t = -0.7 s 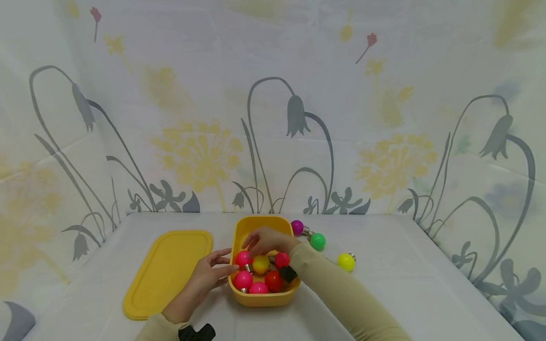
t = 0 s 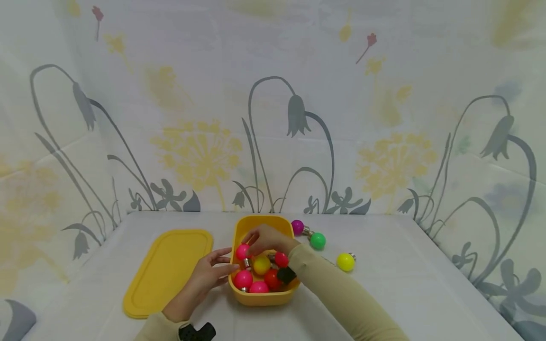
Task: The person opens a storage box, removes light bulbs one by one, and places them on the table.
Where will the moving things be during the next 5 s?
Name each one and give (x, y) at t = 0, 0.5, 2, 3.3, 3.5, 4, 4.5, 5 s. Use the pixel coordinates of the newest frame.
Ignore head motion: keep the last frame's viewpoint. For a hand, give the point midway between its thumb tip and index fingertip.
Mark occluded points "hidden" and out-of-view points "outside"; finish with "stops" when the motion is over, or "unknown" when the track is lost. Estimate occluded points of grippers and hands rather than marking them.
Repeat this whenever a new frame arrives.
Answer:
pink light bulb: (243, 253) (252, 244) (324, 237) (331, 244) stops
right hand: (248, 249) (257, 240) (328, 235) (337, 236) (335, 229) (310, 225) (284, 231) (269, 239)

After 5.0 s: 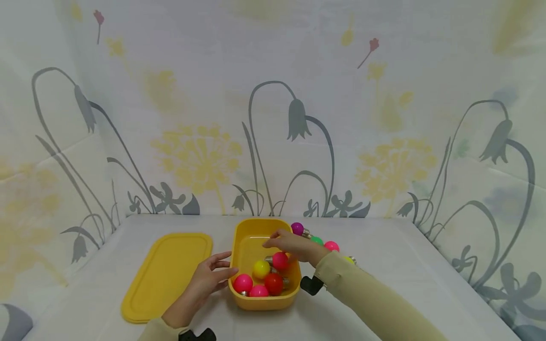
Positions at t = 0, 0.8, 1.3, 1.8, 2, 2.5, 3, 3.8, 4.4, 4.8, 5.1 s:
pink light bulb: (281, 260) (253, 258) (253, 255) (263, 244) (270, 243) (296, 242) (319, 248) (360, 255) (367, 264) (361, 264) (360, 264)
right hand: (269, 242) (258, 253) (257, 252) (268, 241) (275, 241) (299, 241) (322, 248) (362, 255) (371, 262) stops

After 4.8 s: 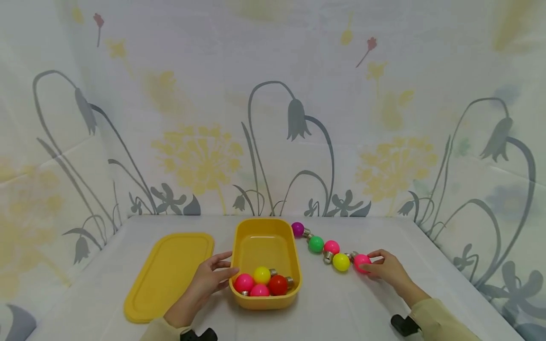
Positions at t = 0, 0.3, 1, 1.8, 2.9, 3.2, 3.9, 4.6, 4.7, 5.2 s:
yellow light bulb: (262, 275) (262, 275) (262, 275) (262, 275) (262, 275) (262, 275) (260, 275) (258, 253) (262, 250) (293, 240)
right hand: (367, 260) (369, 260) (361, 244) (330, 234) (281, 227) (266, 232) (262, 274) (261, 251) (265, 248) (295, 239)

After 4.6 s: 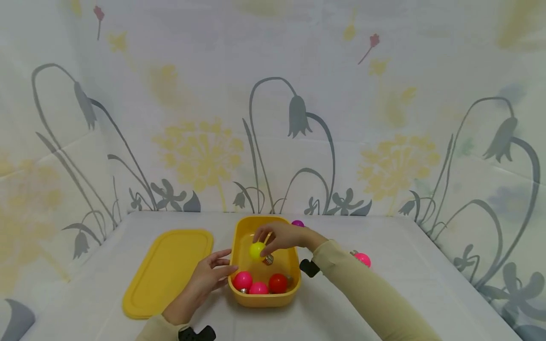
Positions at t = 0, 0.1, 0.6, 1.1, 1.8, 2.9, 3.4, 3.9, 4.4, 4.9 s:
yellow light bulb: (258, 251) (261, 248) (293, 238) (313, 246) (311, 258) (307, 266) stops
pink light bulb: (242, 281) (242, 281) (242, 281) (242, 281) (242, 281) (242, 281) (242, 281) (243, 279) (248, 266) (266, 253)
right hand: (260, 249) (264, 246) (295, 237) (313, 244) (310, 256) (256, 241) (248, 272) (248, 274) (250, 264) (272, 254)

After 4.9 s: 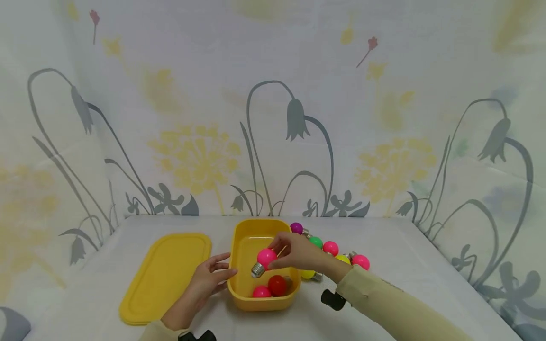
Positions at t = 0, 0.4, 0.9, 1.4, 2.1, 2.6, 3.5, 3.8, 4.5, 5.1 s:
pink light bulb: (266, 259) (297, 261) (329, 271) (335, 278) (341, 293) stops
pink light bulb: (261, 293) (261, 293) (261, 293) (261, 293) (261, 293) (261, 293) (261, 293) (260, 292) (257, 275) (276, 245)
right hand: (272, 258) (302, 261) (333, 270) (340, 277) (338, 258) (304, 238) (258, 275) (262, 292) (259, 275) (279, 245)

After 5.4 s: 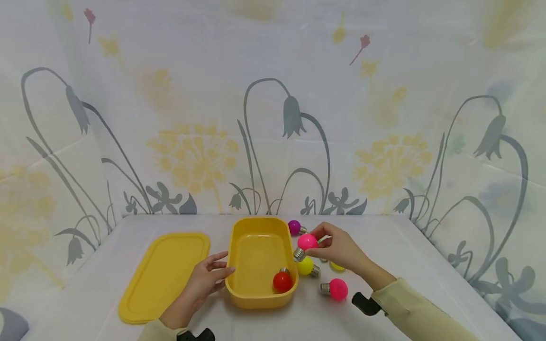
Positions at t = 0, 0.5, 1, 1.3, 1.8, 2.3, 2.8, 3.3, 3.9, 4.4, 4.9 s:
pink light bulb: (307, 244) (346, 261) (358, 274) stops
red light bulb: (282, 281) (282, 281) (282, 281) (282, 281) (282, 281) (282, 281) (282, 281) (282, 281) (255, 256) (255, 244) (255, 240)
right hand: (309, 245) (348, 262) (361, 274) (362, 274) (341, 233) (307, 223) (280, 232) (260, 234) (260, 258) (259, 245) (259, 239)

